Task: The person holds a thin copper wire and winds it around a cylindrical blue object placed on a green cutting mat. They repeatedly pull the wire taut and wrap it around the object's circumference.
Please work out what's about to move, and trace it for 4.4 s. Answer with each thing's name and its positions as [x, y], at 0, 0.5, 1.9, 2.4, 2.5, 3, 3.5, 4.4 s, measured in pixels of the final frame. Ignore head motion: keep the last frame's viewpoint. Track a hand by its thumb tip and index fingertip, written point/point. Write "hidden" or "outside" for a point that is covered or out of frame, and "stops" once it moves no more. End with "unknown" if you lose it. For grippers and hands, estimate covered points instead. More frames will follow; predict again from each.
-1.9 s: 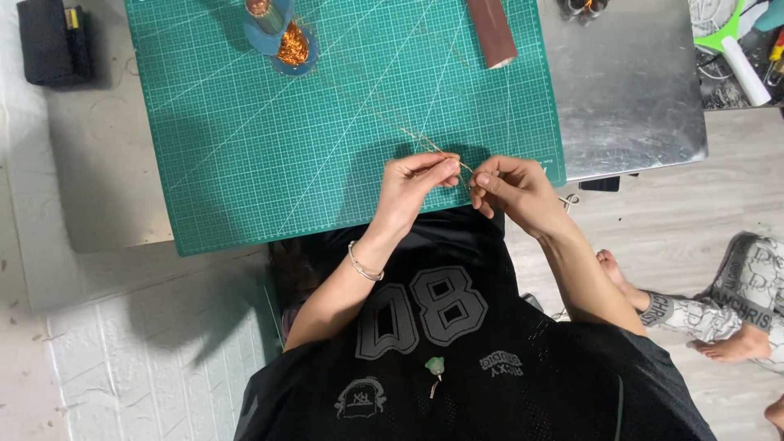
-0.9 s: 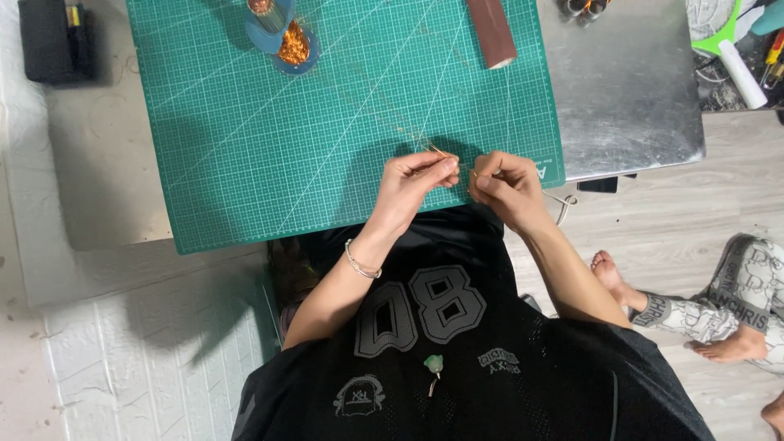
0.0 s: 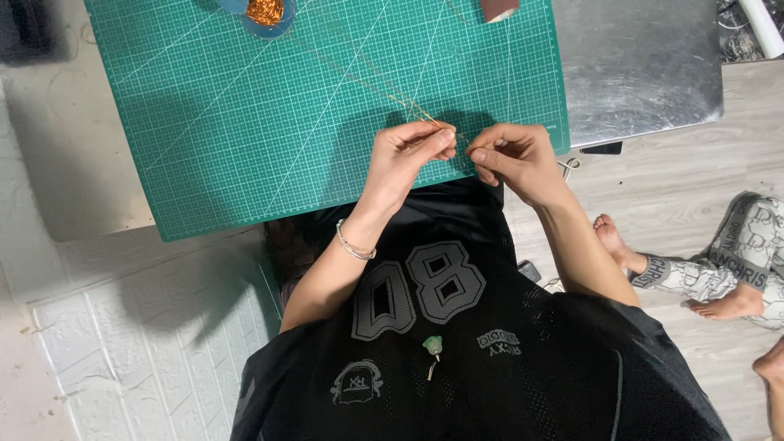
right hand: [473, 154]/[473, 152] [476, 146]/[476, 149] [460, 157]/[472, 170] [465, 146]/[467, 151] [466, 148]/[465, 150] [467, 149]/[467, 141] stops

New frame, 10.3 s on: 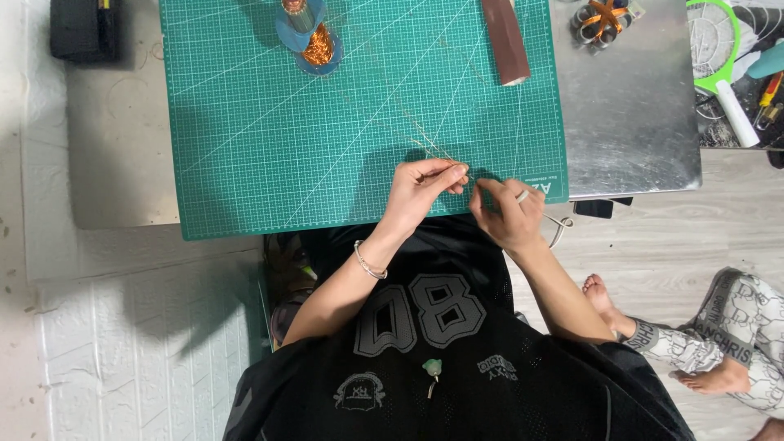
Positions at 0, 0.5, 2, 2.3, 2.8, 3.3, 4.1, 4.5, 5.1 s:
left hand: [465, 170]/[466, 167] [465, 172]/[467, 170] [465, 173]/[467, 174] [461, 170]/[464, 170] [464, 178]/[466, 174] [463, 174]/[466, 172] [459, 181]/[462, 177] [455, 190]/[458, 185] [460, 184]/[462, 177]
right hand: [476, 182]/[477, 180] [480, 184]/[476, 181] [481, 187]/[477, 185] [490, 194]/[488, 190] [470, 179]/[467, 174] [473, 187]/[475, 179] [480, 181]/[478, 188] [464, 188]/[461, 195] [470, 195]/[467, 207]

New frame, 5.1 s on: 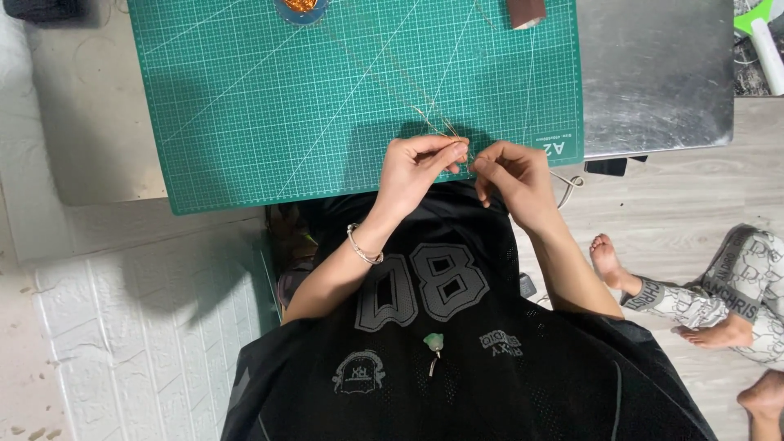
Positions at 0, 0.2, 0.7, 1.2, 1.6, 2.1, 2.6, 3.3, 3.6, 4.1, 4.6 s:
thin copper wire: [447, 127] [447, 125] [436, 122] [421, 136] [431, 120] [387, 57] [373, 68] [336, 57] [337, 61] [335, 59] [338, 35]
left hand: [464, 149]/[466, 140] [463, 148]/[466, 139] [462, 148]/[464, 140] [459, 150]/[461, 157] [457, 153]/[457, 151] outside outside [305, 13]/[316, 19] [315, 27]/[328, 35] [308, 21]/[330, 25] [285, 18]/[302, 23]
right hand: [475, 161]/[472, 174] [476, 163]/[475, 175] [446, 114]/[454, 82] [354, 40]/[368, 51] [360, 29]/[358, 54] [358, 42]/[353, 60] [347, 52]/[341, 68] [343, 62]/[339, 72] [342, 65]/[339, 78] [337, 61]/[333, 75] [358, 39]/[355, 60]

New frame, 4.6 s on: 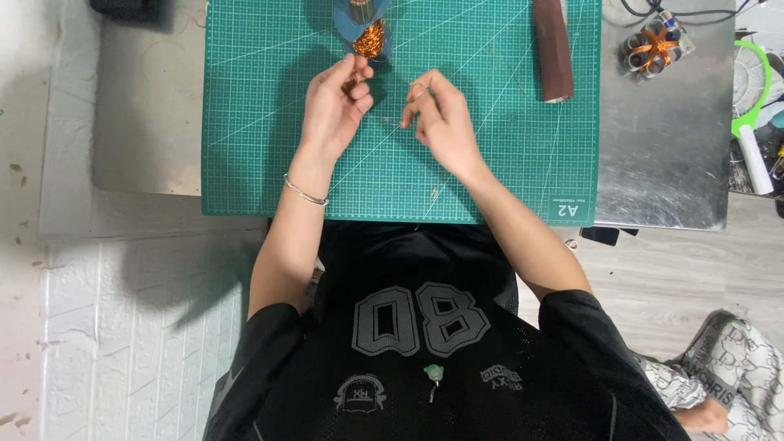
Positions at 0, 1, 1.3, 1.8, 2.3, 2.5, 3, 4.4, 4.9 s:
thin copper wire: [398, 78] [405, 66] [407, 64] [415, 29] [400, 22] [384, 23] [411, 51] [370, 23] [368, 22]
left hand: [353, 57]/[367, 63] [366, 39]/[371, 49] [380, 40]/[383, 58] [340, 8]/[352, 32] [326, 7]/[342, 26] [331, 15]/[347, 30] [340, 32]/[350, 53] [348, 35]/[348, 59] [330, 15]/[345, 36]
right hand: [417, 85]/[410, 102] [436, 66]/[430, 84] [427, 76]/[423, 93] [445, 33]/[441, 54] [432, 28]/[427, 47] [436, 28]/[431, 49] [433, 55]/[431, 75] [375, 29]/[387, 59] [383, 19]/[381, 36]

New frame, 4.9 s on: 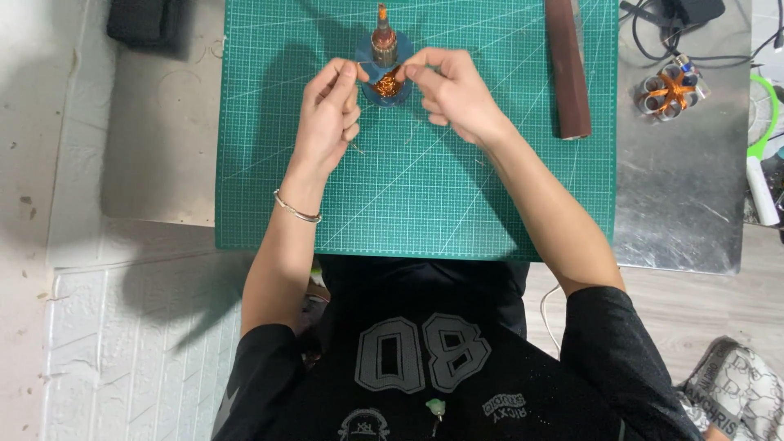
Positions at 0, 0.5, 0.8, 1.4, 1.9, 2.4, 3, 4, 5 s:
thin copper wire: [390, 69] [386, 73] [382, 64] [385, 50] [382, 53] [376, 50] [394, 43] [403, 38] [403, 49]
left hand: [353, 64]/[367, 83] [351, 71]/[366, 90] [351, 66]/[367, 82] [346, 46]/[362, 64] [333, 63]/[350, 79] [326, 67]/[343, 84] [313, 61]/[330, 79] [268, 71]/[271, 104] [208, 90]/[218, 119]
right hand: [405, 65]/[402, 82] [406, 68]/[401, 81] [408, 57]/[402, 70] [410, 35]/[407, 42] [421, 49]/[416, 62] [424, 50]/[416, 63] [422, 42]/[415, 50] [463, 31]/[483, 62] [510, 39]/[531, 80]

